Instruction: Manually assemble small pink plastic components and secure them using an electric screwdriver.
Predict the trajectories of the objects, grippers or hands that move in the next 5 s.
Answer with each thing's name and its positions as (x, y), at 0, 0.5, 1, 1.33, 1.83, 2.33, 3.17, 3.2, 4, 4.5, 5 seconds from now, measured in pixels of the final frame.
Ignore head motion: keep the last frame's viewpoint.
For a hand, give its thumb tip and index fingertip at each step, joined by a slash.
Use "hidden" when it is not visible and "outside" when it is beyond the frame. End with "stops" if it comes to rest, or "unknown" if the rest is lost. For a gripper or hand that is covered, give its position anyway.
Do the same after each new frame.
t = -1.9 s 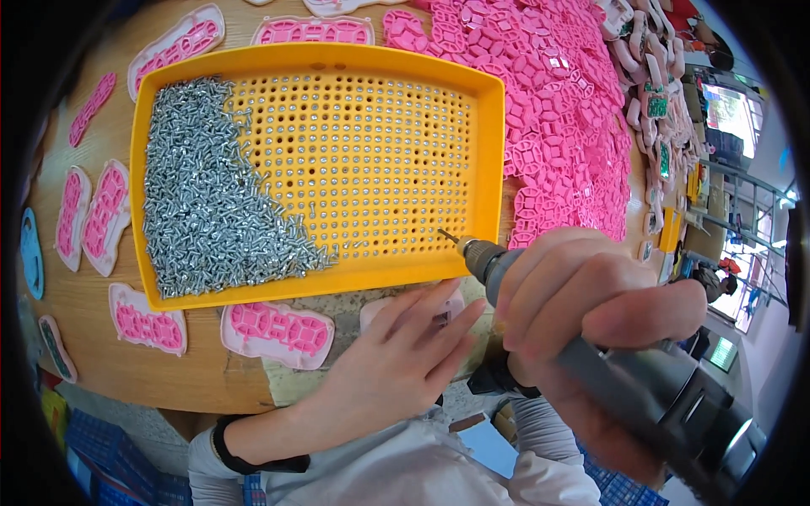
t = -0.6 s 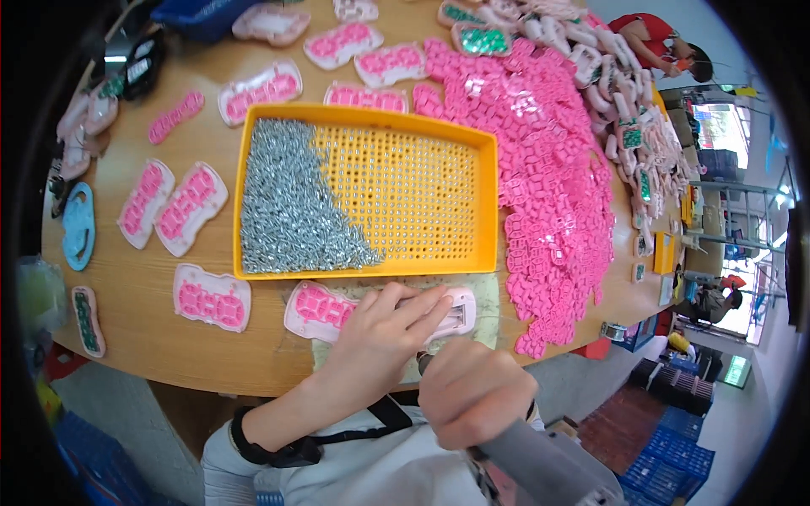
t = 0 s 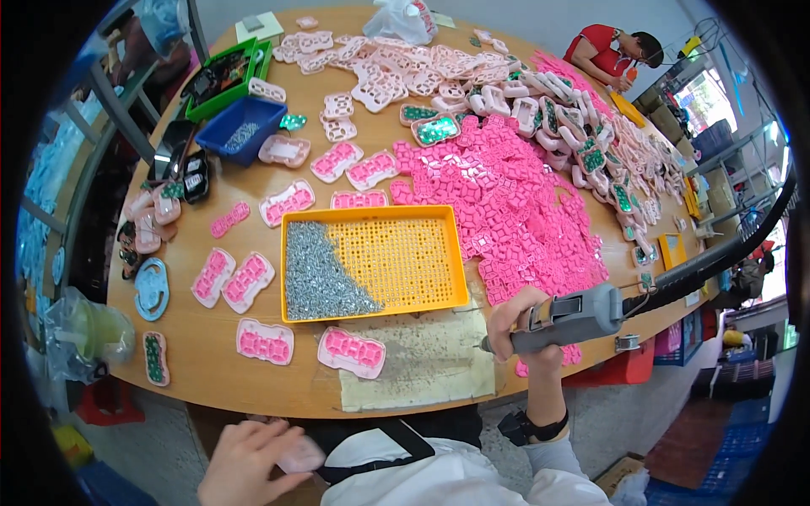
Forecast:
grey electric screwdriver: (557, 323) (540, 318) (544, 315) (547, 306) (537, 281) (537, 281) (537, 281) (537, 281) (537, 281) (537, 281) (540, 292)
pale pink back shell with green circuit board: (437, 130) (442, 130) (438, 130) (381, 244) (366, 398) (360, 373) (380, 361) (379, 361) (382, 359) (407, 357) (416, 356)
pale pink front shell with pink buttons: (351, 352) (351, 352) (351, 352) (351, 352) (351, 352) (351, 352) (385, 346) (384, 346) hidden hidden hidden
left hand: (313, 475)/(308, 432) (431, 148)/(419, 119) (427, 148)/(418, 123) (347, 275)/(363, 211) (341, 398)/(327, 347) (340, 363)/(333, 341) (368, 391)/(361, 329) (367, 391)/(360, 329) (365, 389)/(368, 344) (407, 388)/(433, 360) (427, 391)/(454, 359)
right hand: (550, 360)/(499, 317) (485, 351)/(492, 305) (482, 350)/(492, 296) (495, 335)/(500, 281) (401, 421)/(400, 404) (390, 395)/(380, 359) (399, 391)/(406, 342) (398, 391)/(404, 343) (405, 393)/(405, 341) (437, 383)/(432, 337) (511, 322)/(534, 228)

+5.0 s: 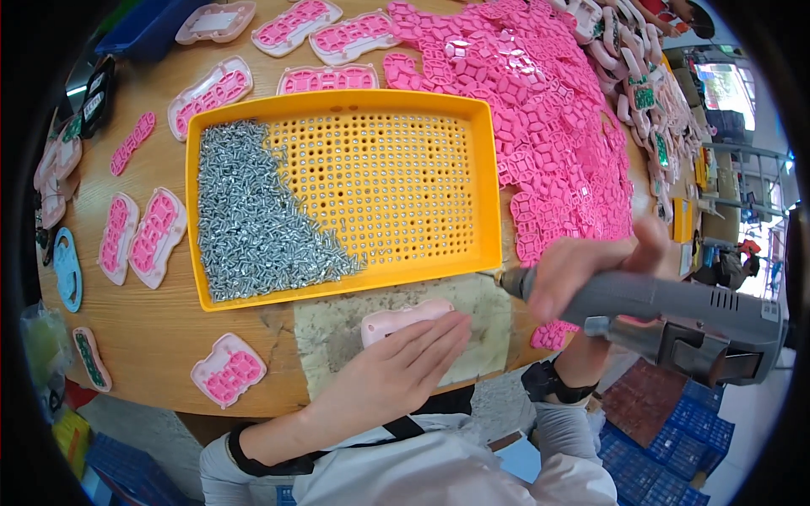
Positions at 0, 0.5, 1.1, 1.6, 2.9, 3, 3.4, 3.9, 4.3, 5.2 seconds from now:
grey electric screwdriver: (652, 314) (614, 313) (543, 276) (562, 423) (593, 294) (590, 292) (585, 295) (614, 317) (623, 376) (614, 431)
pale pink back shell with green circuit board: (409, 326) (435, 331) (436, 334) (439, 330) (441, 334) (439, 334) (437, 333) (439, 332) (436, 332) (433, 328)
left hand: (422, 372)/(463, 333) (443, 377)/(477, 333) (446, 381)/(469, 346) (452, 378)/(480, 329) (453, 379)/(482, 333) (454, 380)/(482, 333) (450, 384)/(477, 338) (448, 380)/(478, 340) (447, 380)/(479, 345) (451, 389)/(458, 370)
right hand: (613, 372)/(671, 202) (660, 332)/(639, 219) (529, 363)/(510, 234) outside/(548, 479) (624, 401)/(598, 256) (620, 398)/(590, 254) (634, 398)/(594, 234) (676, 459)/(666, 347) (631, 461)/(626, 360) outside/(648, 468)

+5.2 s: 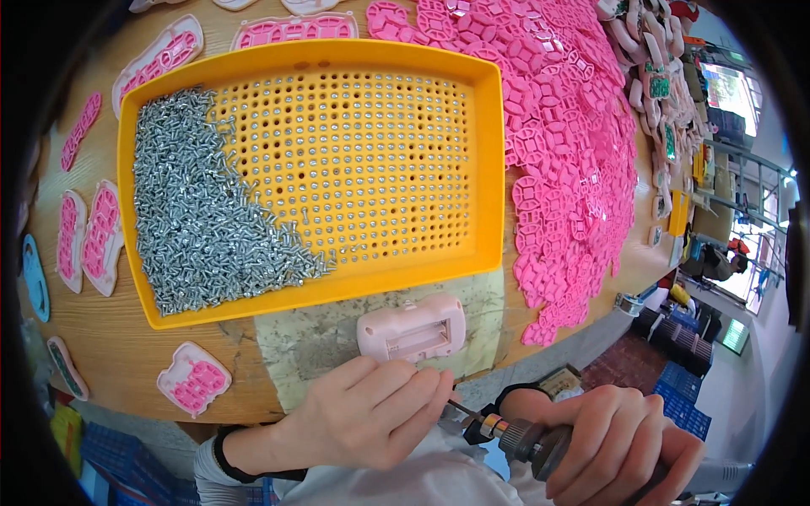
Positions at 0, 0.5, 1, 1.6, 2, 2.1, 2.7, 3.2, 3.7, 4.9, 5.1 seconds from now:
grey electric screwdriver: (607, 466) (620, 422) (579, 420) (649, 364) (636, 326) (617, 316) (587, 456) (554, 460) (560, 451) (639, 304) (639, 314)
left hand: (431, 398)/(439, 380) (437, 392)/(456, 362) (425, 382)/(445, 360) (427, 379)/(456, 348) (429, 380)/(460, 344) (427, 380)/(460, 343) (412, 359)/(440, 317) (410, 363)/(447, 320) (411, 363)/(447, 320) (417, 363)/(452, 322) (405, 366)/(439, 323)
right hand: outside outside/(633, 466) (539, 460)/(557, 432) (669, 486)/(709, 373) (658, 429)/(665, 277) (652, 448)/(651, 275) (561, 483)/(586, 468) outside/(558, 487) (513, 497)/(526, 472) (697, 434)/(707, 267) (701, 431)/(709, 274)

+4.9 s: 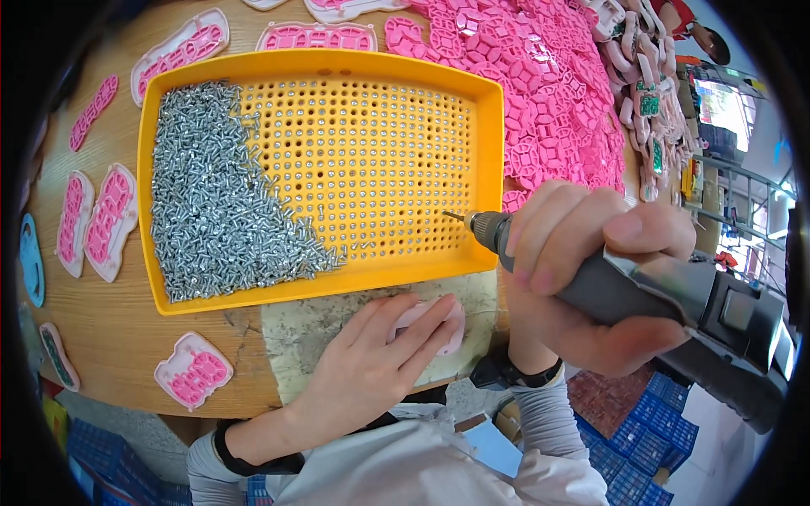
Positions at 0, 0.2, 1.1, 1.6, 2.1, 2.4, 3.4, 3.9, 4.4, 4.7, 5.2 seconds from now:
grey electric screwdriver: (620, 288) (621, 296) outside (651, 438) (662, 400) (657, 398) (625, 334) (648, 267) (673, 166) stops
pale pink back shell with green circuit board: (419, 326) (420, 324) (410, 330) (364, 388) hidden hidden hidden hidden hidden hidden hidden
pale pink front shell with pink buttons: (194, 371) (194, 371) (194, 371) (194, 371) (194, 353) (216, 352) (340, 340) (340, 340) (340, 340) (342, 312) hidden
pale pink back shell with green circuit board: hidden hidden hidden outside outside outside outside (309, 389) (362, 421) (353, 358) (341, 341)
left hand: (414, 359)/(448, 320) (403, 362)/(437, 320) (395, 368)/(408, 314) (339, 419)/(350, 376) (210, 378)/(160, 327) (220, 366)/(181, 324) outside (174, 331)/(192, 170) (336, 411)/(334, 348) (337, 394)/(302, 337) (332, 371)/(293, 314)
right hand: (683, 404)/(675, 253) (686, 403)/(678, 261) (463, 497)/(467, 486) (595, 475)/(594, 395) (552, 402)/(599, 342) (542, 401)/(588, 340) (516, 367)/(569, 264) (565, 361)/(618, 250) (401, 424)/(378, 393) (382, 375)/(372, 315) (380, 358)/(363, 299)

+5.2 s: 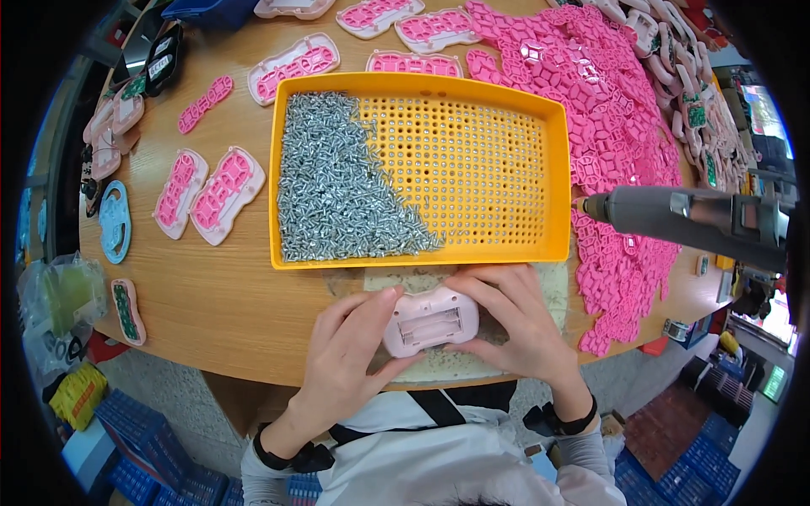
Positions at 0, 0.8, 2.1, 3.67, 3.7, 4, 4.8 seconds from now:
grey electric screwdriver: (683, 218) (683, 218) (683, 218) (651, 284) (647, 278) (634, 268) (644, 370)
pale pink back shell with green circuit board: (429, 323) (436, 321) (438, 319) (478, 322) stops
left hand: (413, 355)/(392, 288) (411, 351)/(404, 290) (414, 344)/(420, 290) (487, 368)/(525, 325) (486, 369)/(524, 324) (485, 369)/(522, 324) (486, 370)/(516, 340)
right hand: (459, 347)/(454, 284) (462, 344)/(463, 283) (467, 339)/(466, 276) (692, 456)/(696, 244) (695, 445)/(688, 232) (685, 427)/(680, 224) (680, 436)/(684, 361)

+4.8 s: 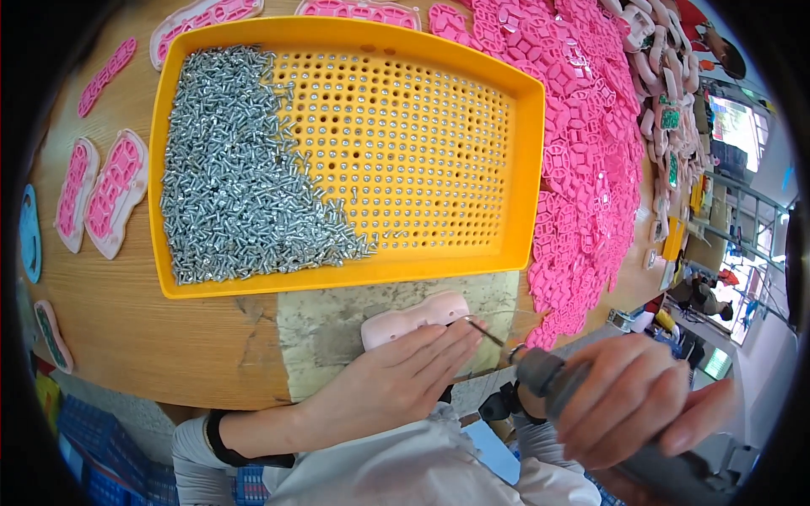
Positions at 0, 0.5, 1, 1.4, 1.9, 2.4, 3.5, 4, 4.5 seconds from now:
grey electric screwdriver: (626, 436) (593, 420) (658, 373) (642, 335) (613, 461) (542, 470) (636, 358) (625, 365) (611, 447)
left hand: (428, 377)/(459, 343) (420, 384)/(454, 346) (426, 376)/(465, 336) (426, 377)/(466, 334) (430, 380)/(471, 338) (439, 382)/(482, 339) (428, 379)/(460, 334) (428, 379)/(458, 332) (431, 365)/(448, 338)
right hand: (651, 490)/(670, 432) (583, 466)/(572, 427) outside/(706, 394) (664, 490)/(706, 301) outside/(666, 468) outside/(557, 492) (634, 497)/(665, 327) outside/(656, 272) (616, 500)/(621, 460)

